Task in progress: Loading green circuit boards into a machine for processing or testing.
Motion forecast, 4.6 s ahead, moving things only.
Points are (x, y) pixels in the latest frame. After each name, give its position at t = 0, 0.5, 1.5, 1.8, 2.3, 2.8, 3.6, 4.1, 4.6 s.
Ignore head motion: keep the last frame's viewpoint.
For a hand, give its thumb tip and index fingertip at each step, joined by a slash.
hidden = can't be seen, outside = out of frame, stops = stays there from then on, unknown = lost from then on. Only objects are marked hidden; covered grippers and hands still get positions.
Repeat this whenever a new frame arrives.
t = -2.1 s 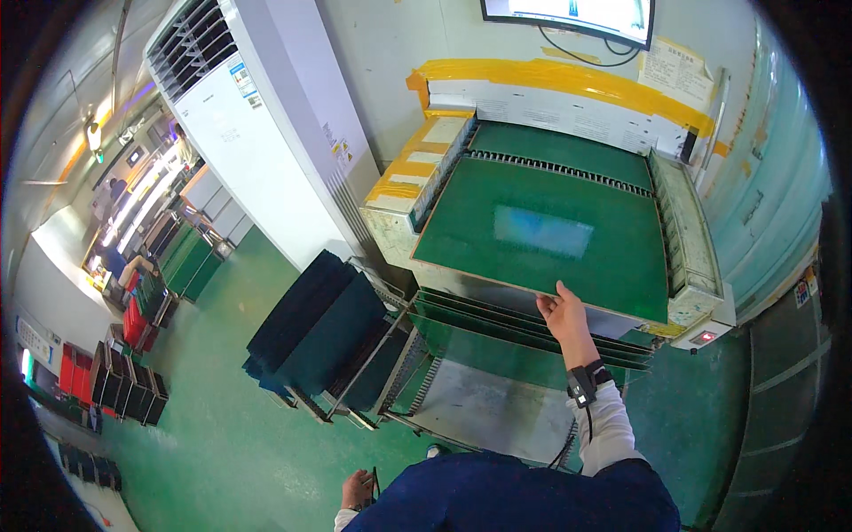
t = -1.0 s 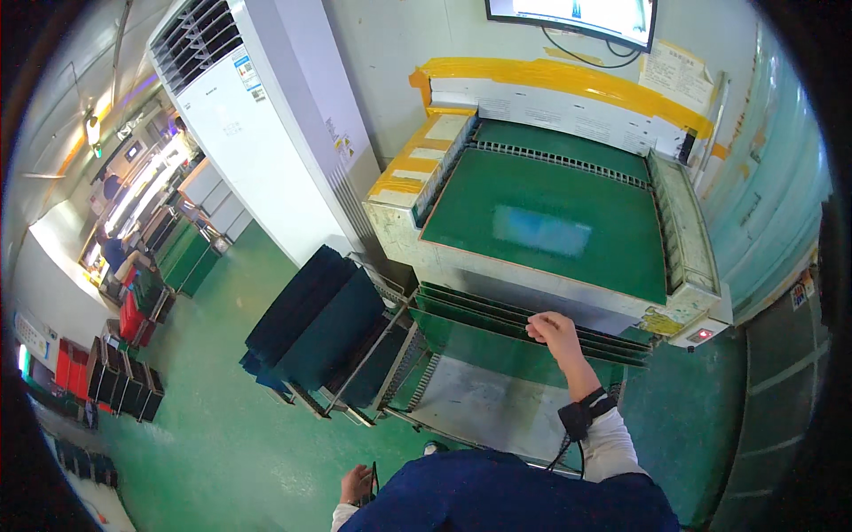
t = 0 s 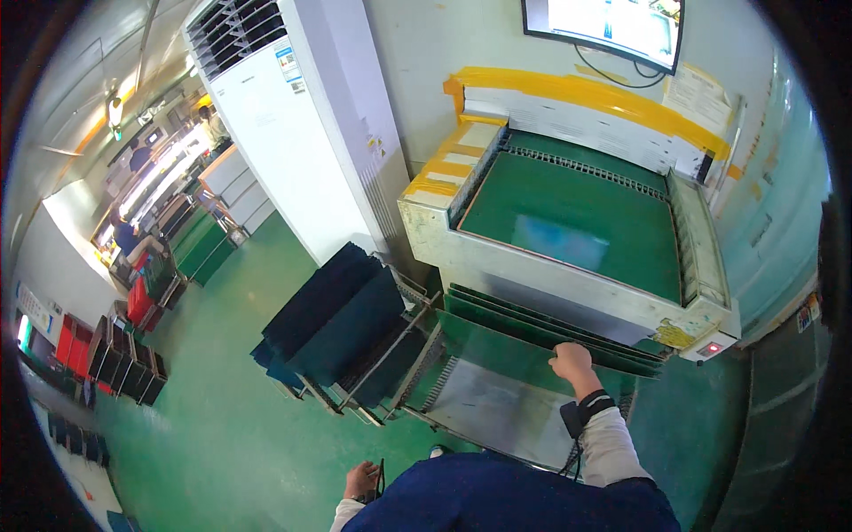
green circuit board: (532, 362) (525, 361) (517, 358) stops

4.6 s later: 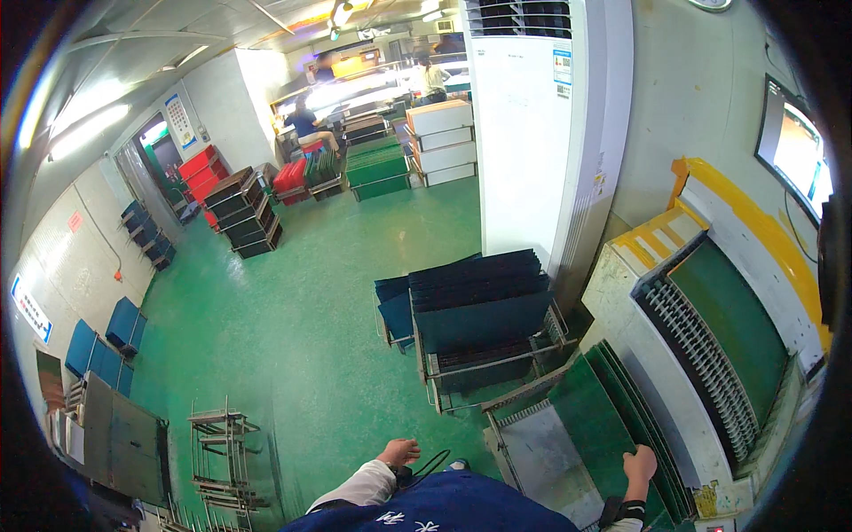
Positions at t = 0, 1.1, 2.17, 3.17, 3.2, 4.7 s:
green circuit board: (600, 434) (604, 435) (715, 367) (692, 385) (690, 380) (708, 370)
right hand: (628, 456)/(638, 450) (634, 459)/(642, 455) (696, 480)/(706, 474) (672, 440)/(674, 435) (674, 438)/(675, 434) (681, 415)/(679, 416)

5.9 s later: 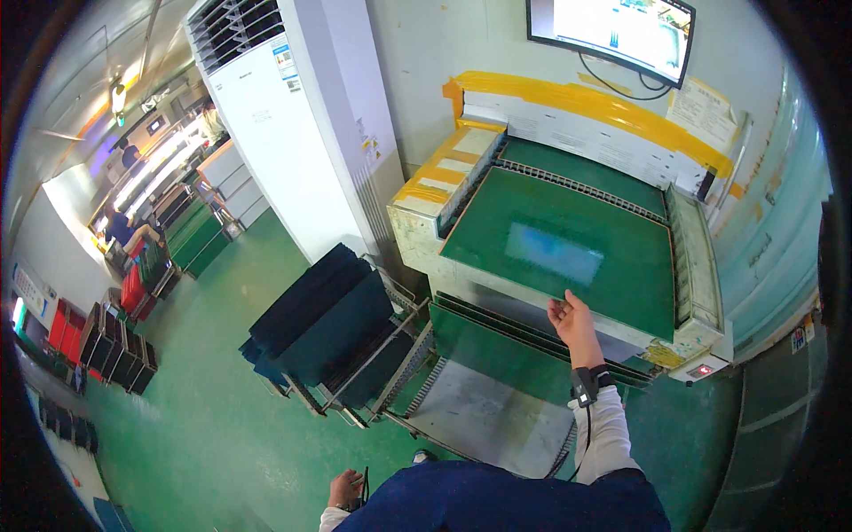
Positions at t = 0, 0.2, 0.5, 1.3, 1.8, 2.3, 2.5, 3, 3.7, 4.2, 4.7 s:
green circuit board: (566, 247) (563, 243) (561, 240) (532, 232) stops
green circuit board: (519, 359) (519, 359) (519, 359) (519, 359) (519, 359) (519, 359) (519, 359) (519, 359) (499, 365) stops
right hand: (568, 292)/(564, 296) (568, 288)/(561, 295) (569, 286)/(556, 297) (544, 352)/(547, 344) (538, 362)/(543, 354) (540, 362)/(548, 353) (537, 360)/(546, 352) (540, 375)/(542, 345) (544, 369)/(548, 359) stops

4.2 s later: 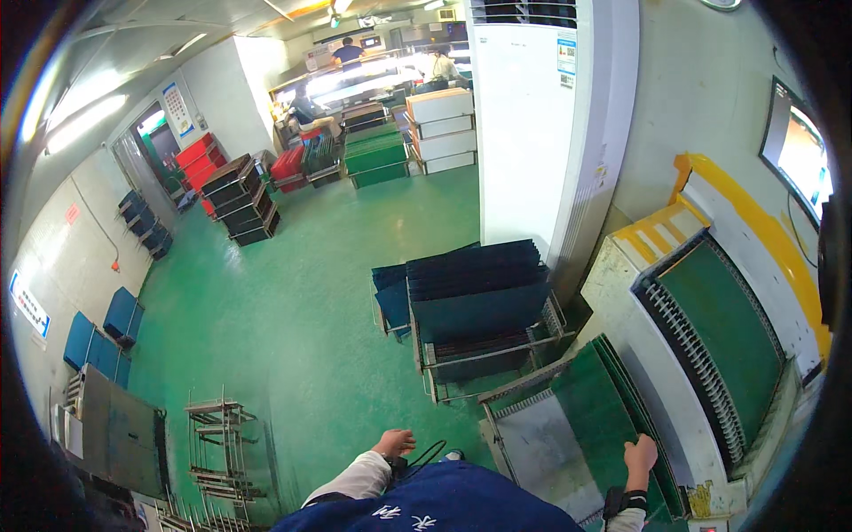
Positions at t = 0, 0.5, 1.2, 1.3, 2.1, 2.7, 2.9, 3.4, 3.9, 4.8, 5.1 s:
green circuit board: (604, 422) (601, 422) (602, 422) (602, 423) (603, 422) (603, 421) (602, 422) (608, 423) (629, 419) (694, 375) (699, 377)
right hand: (629, 445)/(640, 441) (628, 446)/(639, 441) (628, 446)/(638, 442) (628, 446)/(638, 442) (628, 446)/(638, 443) (628, 445)/(638, 442) (627, 446)/(638, 441) (636, 451)/(648, 442) (680, 458)/(694, 446) (693, 460)/(696, 449) (697, 459)/(698, 451)

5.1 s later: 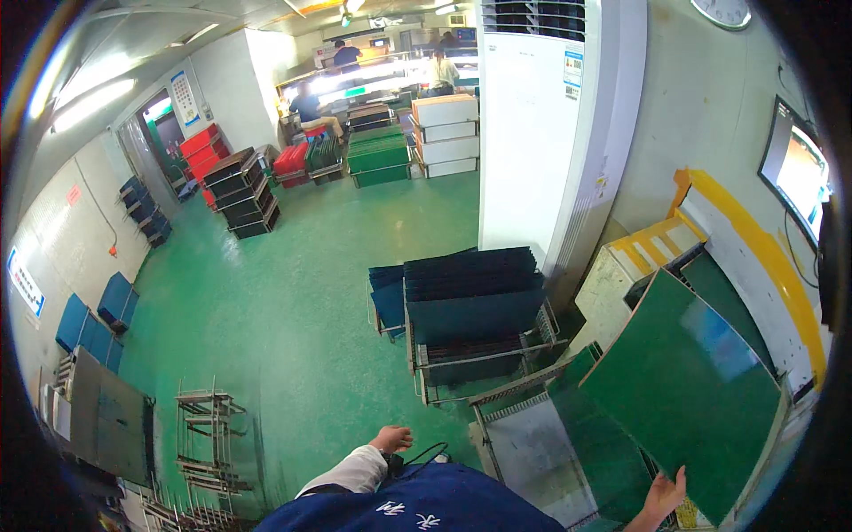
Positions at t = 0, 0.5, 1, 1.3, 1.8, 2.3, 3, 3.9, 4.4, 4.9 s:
green circuit board: (690, 388) (688, 401) (717, 375) (720, 370) (724, 366) (724, 362) (717, 345) stops
right hand: (685, 469)/(686, 461) (684, 449)/(680, 443) (665, 431)/(661, 427) (662, 423)/(655, 423) (676, 413)/(669, 412) (678, 408)/(671, 407) (681, 405)/(671, 403) (623, 448)/(632, 440) stops

